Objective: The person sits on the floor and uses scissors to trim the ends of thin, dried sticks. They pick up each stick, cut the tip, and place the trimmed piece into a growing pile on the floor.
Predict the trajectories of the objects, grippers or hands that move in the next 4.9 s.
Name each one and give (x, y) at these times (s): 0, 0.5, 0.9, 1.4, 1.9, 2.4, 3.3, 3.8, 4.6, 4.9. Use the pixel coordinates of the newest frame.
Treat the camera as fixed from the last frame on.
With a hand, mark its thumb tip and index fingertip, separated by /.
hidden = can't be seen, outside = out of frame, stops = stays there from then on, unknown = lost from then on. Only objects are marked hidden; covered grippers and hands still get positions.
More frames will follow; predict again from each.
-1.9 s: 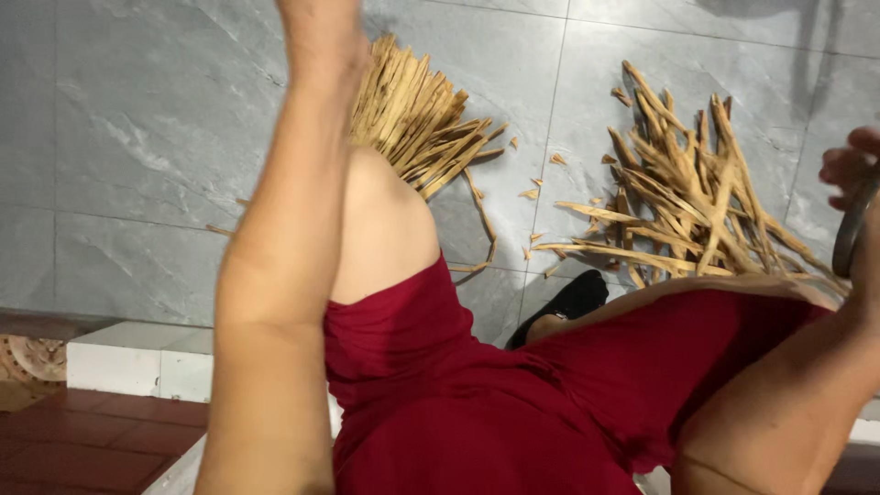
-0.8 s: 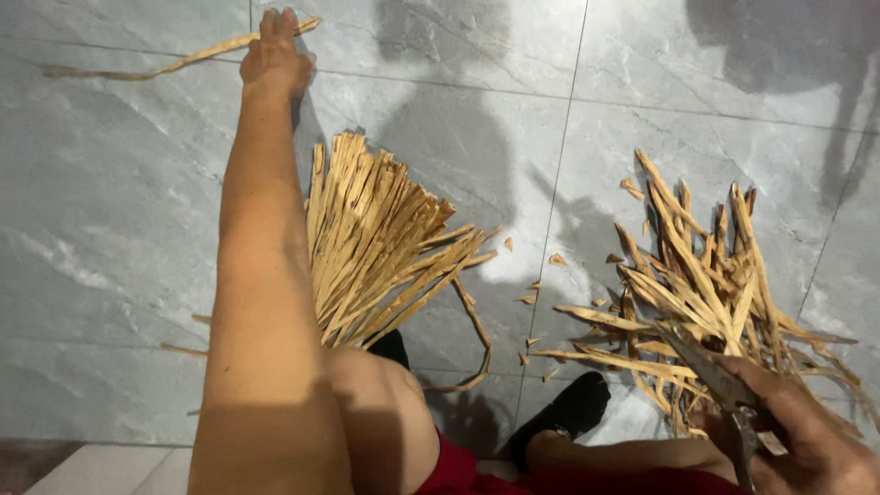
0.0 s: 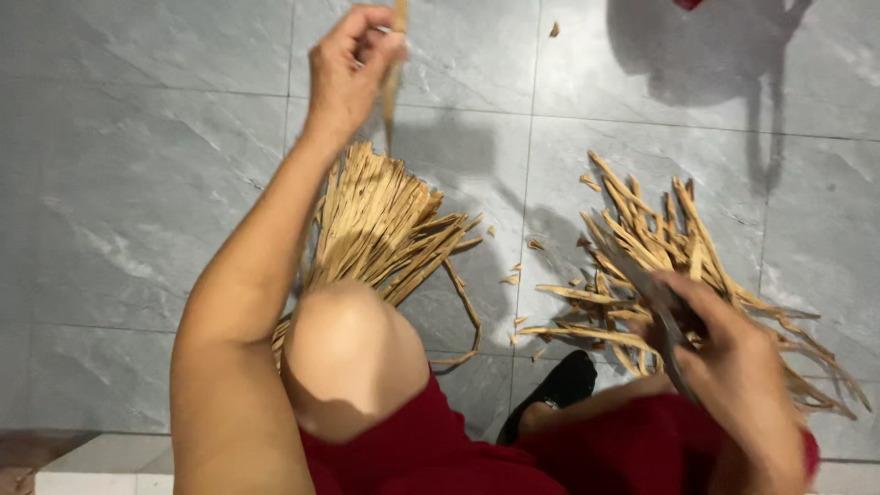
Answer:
black-handled scissors: (655, 296) (636, 259) (602, 267) (567, 258) (553, 258) (559, 255) (771, 221) (676, 259) (652, 254) (647, 252)
thin dried stick: (393, 69) (589, 324) (574, 314) (546, 326) (529, 314) (528, 299) hidden hidden hidden hidden
thin dried stick: hidden hidden hidden hidden hidden hidden hidden hidden (468, 214) (531, 163)
left hand: (399, 34)/(398, 28) (592, 241)/(598, 223) (569, 244)/(563, 240) (541, 236)/(535, 235) (524, 234)/(522, 233) (504, 216)/(500, 213) (505, 145)/(504, 133) (472, 245)/(460, 228) (481, 215)/(466, 215) (537, 167)/(536, 159)
right hand: (644, 334)/(659, 276) (581, 301)/(636, 234) (549, 315)/(599, 251) (522, 297)/(554, 252) (510, 292)/(538, 249) (533, 280)/(536, 245) (755, 255)/(786, 220) (665, 295)/(683, 251) (642, 284)/(663, 239) (618, 281)/(655, 238)

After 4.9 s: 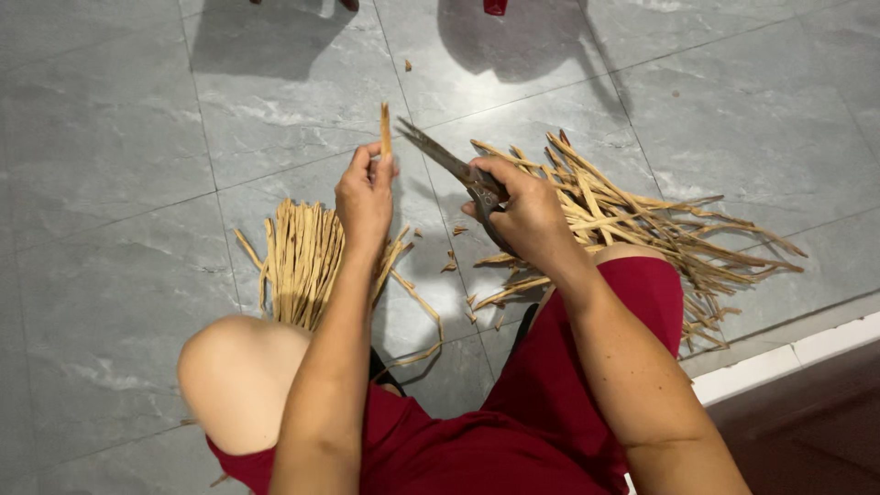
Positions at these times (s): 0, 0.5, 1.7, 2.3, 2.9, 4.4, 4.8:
black-handled scissors: (470, 179) (439, 207) (421, 210) (430, 201) (417, 198) (391, 204) (593, 129)
thin dried stick: (385, 158) (414, 217) (394, 239) (408, 249) (407, 258) (380, 241) hidden
left hand: (389, 158)/(390, 155) (397, 183)/(402, 163) (393, 191)/(388, 177) (385, 189)/(385, 171) (385, 195)/(392, 186) (329, 189)/(327, 184) (318, 166)/(317, 158)
right hand: (462, 208)/(471, 167) (420, 235)/(421, 213) (399, 242)/(400, 216) (404, 238)/(417, 193) (389, 236)/(405, 190) (376, 229)/(376, 212) (587, 91)/(586, 92)

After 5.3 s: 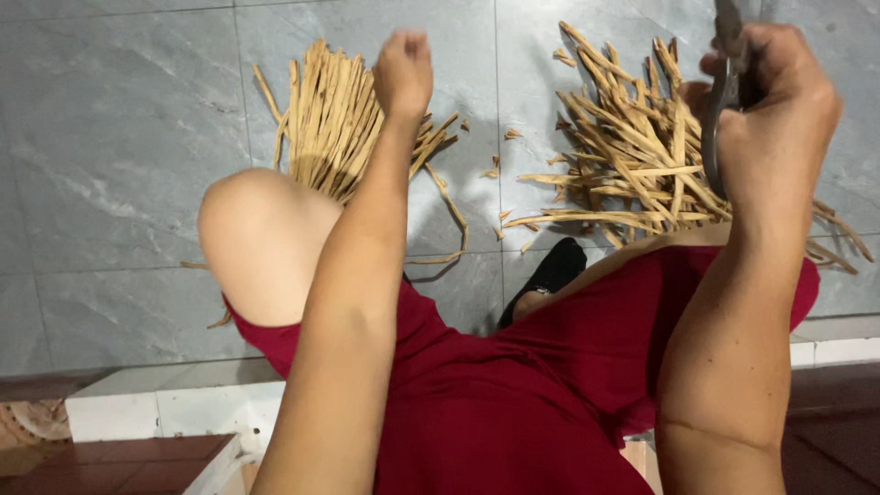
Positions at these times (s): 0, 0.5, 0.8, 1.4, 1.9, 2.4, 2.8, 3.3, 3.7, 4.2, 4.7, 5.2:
black-handled scissors: (726, 76) (699, 74) (678, 77) (663, 84) (593, 90) (568, 91) (545, 98) (529, 110) (532, 110) (596, 96) outside (800, 85)
thin dried stick: hidden hidden (405, 130) (458, 27) (508, 102) (532, 122) (512, 121) (492, 125) (489, 140) (543, 113) outside hidden
left hand: (426, 38)/(420, 38) (394, 113)/(388, 98) (401, 111)/(397, 108) outside (514, 26)/(528, 10) (532, 60)/(538, 69) (510, 52)/(511, 64) (492, 54)/(494, 66) (495, 73)/(494, 87) (469, 36)/(477, 22) (277, 123)/(281, 152) (254, 146)/(275, 166)
right hand: (697, 89)/(725, 52) (664, 103)/(693, 60) (650, 107)/(680, 62) (619, 106)/(644, 63) (545, 127)/(573, 68) (518, 134)/(548, 67) (501, 133)/(523, 97) (494, 137)/(501, 113) (497, 124)/(502, 110) (577, 74)/(567, 61) outside (801, 119)/(827, 71)

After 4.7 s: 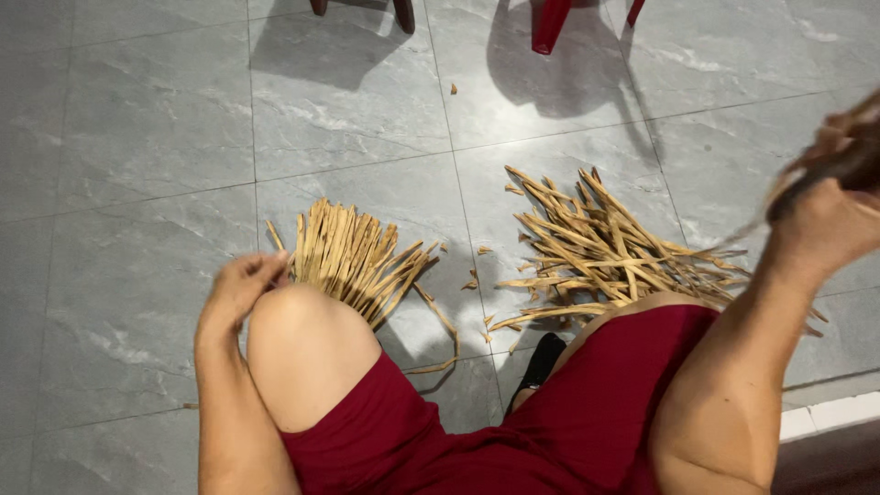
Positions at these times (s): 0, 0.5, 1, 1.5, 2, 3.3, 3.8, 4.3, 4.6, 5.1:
black-handled scissors: (832, 168) (658, 184) (589, 189) (550, 215) (529, 198) (491, 211) (491, 209) (491, 208) (484, 205) (476, 207)
thin dried stick: hidden hidden hidden hidden (403, 264) (466, 236) (455, 244) (459, 239) (466, 253) (467, 262)
left hand: (288, 251)/(290, 274) (268, 272)/(283, 288) (227, 250)/(233, 281) unknown
right hand: (821, 144)/(842, 126) (668, 205)/(671, 173) (578, 206)/(577, 179) (547, 218)/(539, 196) (535, 222)/(534, 184) (461, 238)/(469, 215) (461, 238)/(466, 214) (461, 239)/(471, 208) (452, 242)/(473, 199) (441, 239)/(466, 200)

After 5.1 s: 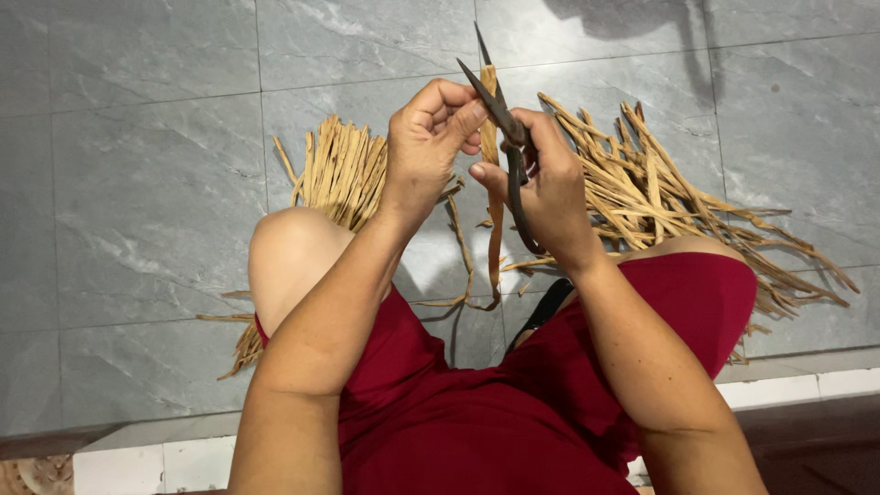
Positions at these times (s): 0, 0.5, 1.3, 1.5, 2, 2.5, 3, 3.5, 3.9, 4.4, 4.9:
black-handled scissors: (512, 135) (489, 131) (458, 125) (545, 99) (823, 190) (741, 174) (623, 131) (609, 123) (591, 125) (535, 149) (515, 149)
thin dried stick: (495, 199) (480, 200) (448, 169) (503, 148) hidden hidden hidden hidden hidden hidden hidden
thin dried stick: hidden hidden hidden hidden hidden hidden hidden (412, 213) (451, 104) (494, 192) (488, 187)
left hand: (481, 106)/(483, 106) (458, 106)/(462, 109) (412, 91)/(414, 91) (411, 88)/(414, 81) (428, 91)/(427, 97) (428, 148)/(426, 153) (446, 193)/(450, 180) (438, 180)/(436, 178) (475, 70)/(470, 69) (493, 87)/(501, 66) (477, 95)/(487, 53)
right hand: (468, 170)/(500, 126) (447, 165)/(476, 125) (434, 153)/(440, 129) (522, 99)/(526, 83) (806, 135)/(807, 121) (722, 166)/(729, 137) (622, 154)/(621, 117) (593, 145)/(611, 113) (566, 149)/(582, 114) (504, 180)/(506, 158) (486, 179)/(496, 158)

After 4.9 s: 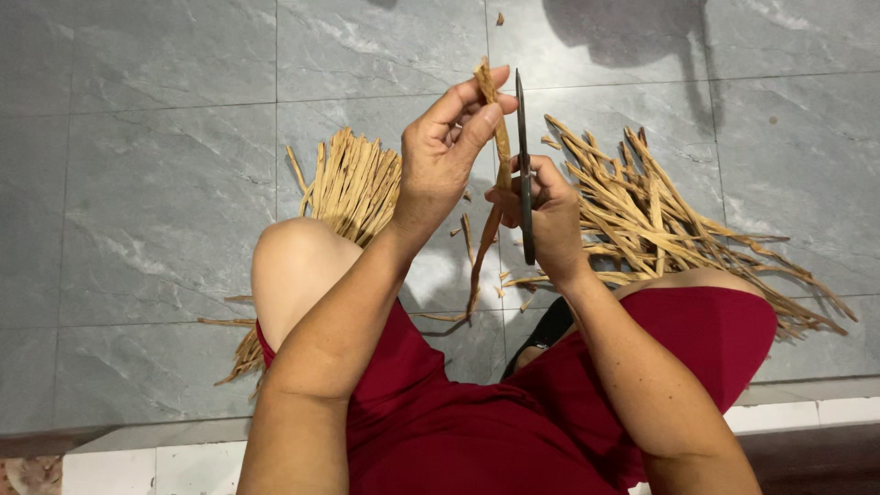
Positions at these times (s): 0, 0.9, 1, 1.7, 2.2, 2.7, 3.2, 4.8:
black-handled scissors: (524, 165) (526, 170) (521, 168) (522, 152) (500, 151) (472, 151) (474, 163) (497, 166)
thin dried stick: (498, 199) (494, 180) (493, 176) (505, 184) (492, 180) (468, 206) (443, 214) hidden
left hand: (493, 112)/(502, 74) (485, 110)/(472, 83) (481, 105)/(474, 82) (490, 132)/(494, 129) (469, 129)/(474, 132) (443, 132)/(446, 133) (414, 131)/(413, 133) (497, 127)/(521, 134)
right hand: (495, 193)/(505, 173) (496, 190)/(512, 169) (491, 193)/(510, 166) (477, 196)/(515, 138) (460, 187)/(495, 152) (441, 186)/(469, 160) (445, 176)/(460, 172) unknown

